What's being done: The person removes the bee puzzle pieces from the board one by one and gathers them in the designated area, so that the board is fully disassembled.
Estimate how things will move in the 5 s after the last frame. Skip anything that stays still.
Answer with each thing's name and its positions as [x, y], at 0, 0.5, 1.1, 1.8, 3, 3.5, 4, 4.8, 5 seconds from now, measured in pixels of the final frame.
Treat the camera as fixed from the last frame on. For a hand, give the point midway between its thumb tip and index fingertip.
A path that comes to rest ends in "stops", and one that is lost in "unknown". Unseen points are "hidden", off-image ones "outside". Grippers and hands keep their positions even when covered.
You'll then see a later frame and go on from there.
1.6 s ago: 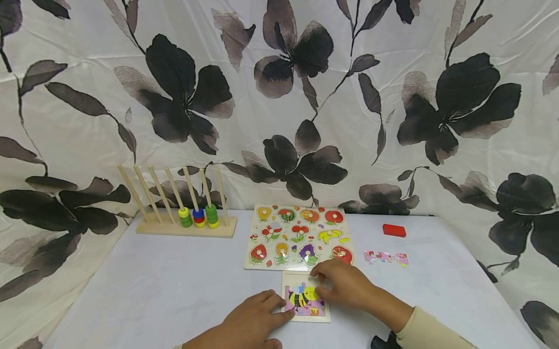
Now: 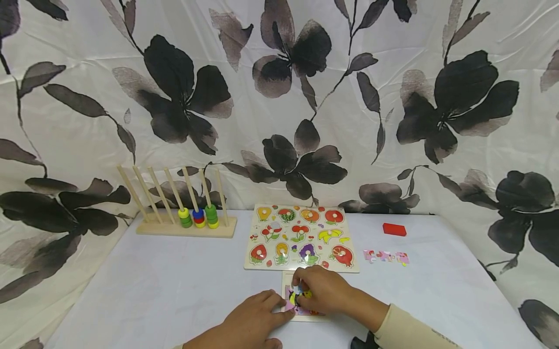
pink jigsaw piece with bee tail stripes: [292, 292] [292, 291] [296, 289] [323, 282] [353, 275] [363, 273] [372, 273] stops
right hand: [288, 293] [287, 293] [290, 291] [316, 282] [347, 275] [358, 274] [366, 274] stops

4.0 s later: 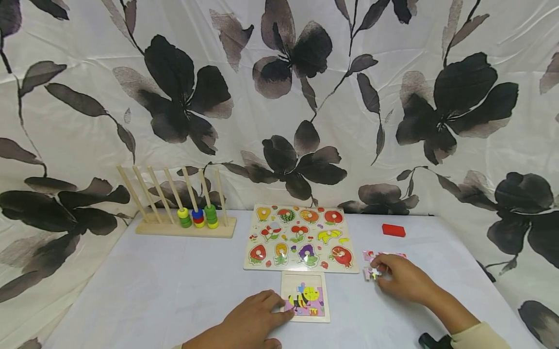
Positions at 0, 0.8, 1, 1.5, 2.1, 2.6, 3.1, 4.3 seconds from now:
right hand: [365, 275] [367, 275] [367, 275] [358, 273] [331, 281] [315, 284] [298, 290] [294, 293]

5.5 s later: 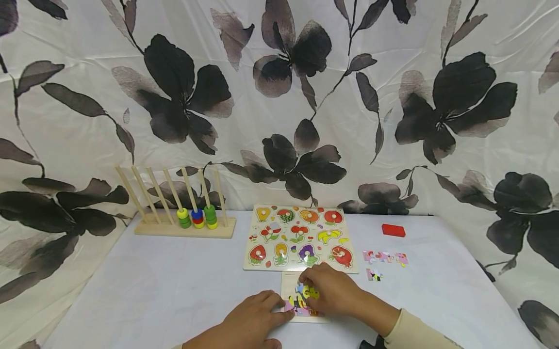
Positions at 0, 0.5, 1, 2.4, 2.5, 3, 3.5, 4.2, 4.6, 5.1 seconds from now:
jigsaw piece with blue wing and bee stripes: [300, 294] [307, 289] [320, 282] [368, 275] [370, 275] [382, 274] [388, 276] stops
right hand: [294, 293] [300, 288] [313, 280] [359, 273] [362, 273] [375, 273] [383, 277] [383, 278] [380, 276] [358, 277]

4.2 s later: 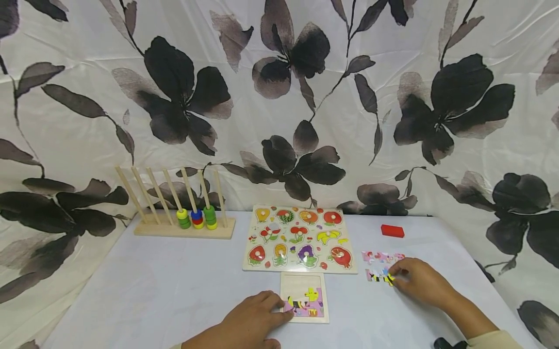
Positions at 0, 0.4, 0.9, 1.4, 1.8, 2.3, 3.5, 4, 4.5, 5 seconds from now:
right hand: [382, 278] [379, 277] [357, 277] [339, 282] [325, 287] [313, 292] [308, 296] [307, 296] [315, 297] [319, 302]

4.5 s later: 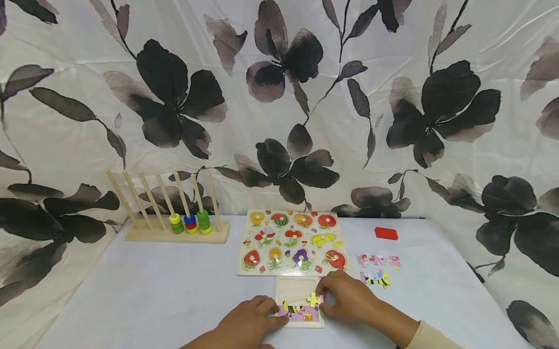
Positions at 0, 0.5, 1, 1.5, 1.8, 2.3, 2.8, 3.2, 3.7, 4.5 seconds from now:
jigsaw piece with yellow bee face: [315, 300] [318, 304] [342, 292] [368, 280] [381, 277] [392, 276] [399, 276] [401, 278] [401, 279] hidden
right hand: [310, 300] [314, 305] [337, 294] [362, 283] [374, 279] [386, 277] [393, 277] [394, 279] [393, 279] [373, 278]

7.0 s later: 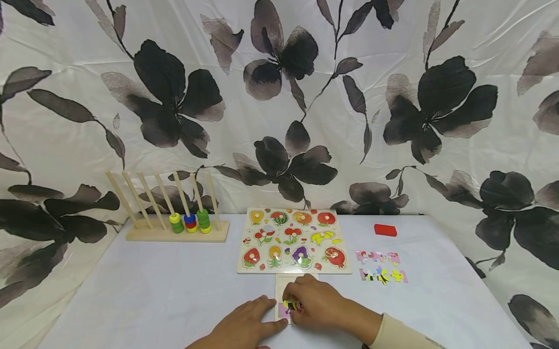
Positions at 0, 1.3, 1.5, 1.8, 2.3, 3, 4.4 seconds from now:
pink corner jigsaw piece with bee stinger: [285, 309] [284, 308] [287, 305] [301, 299] [328, 289] [357, 288] [372, 291]
right hand: [281, 306] [279, 307] [281, 304] [296, 299] [321, 292] [353, 292] [367, 297]

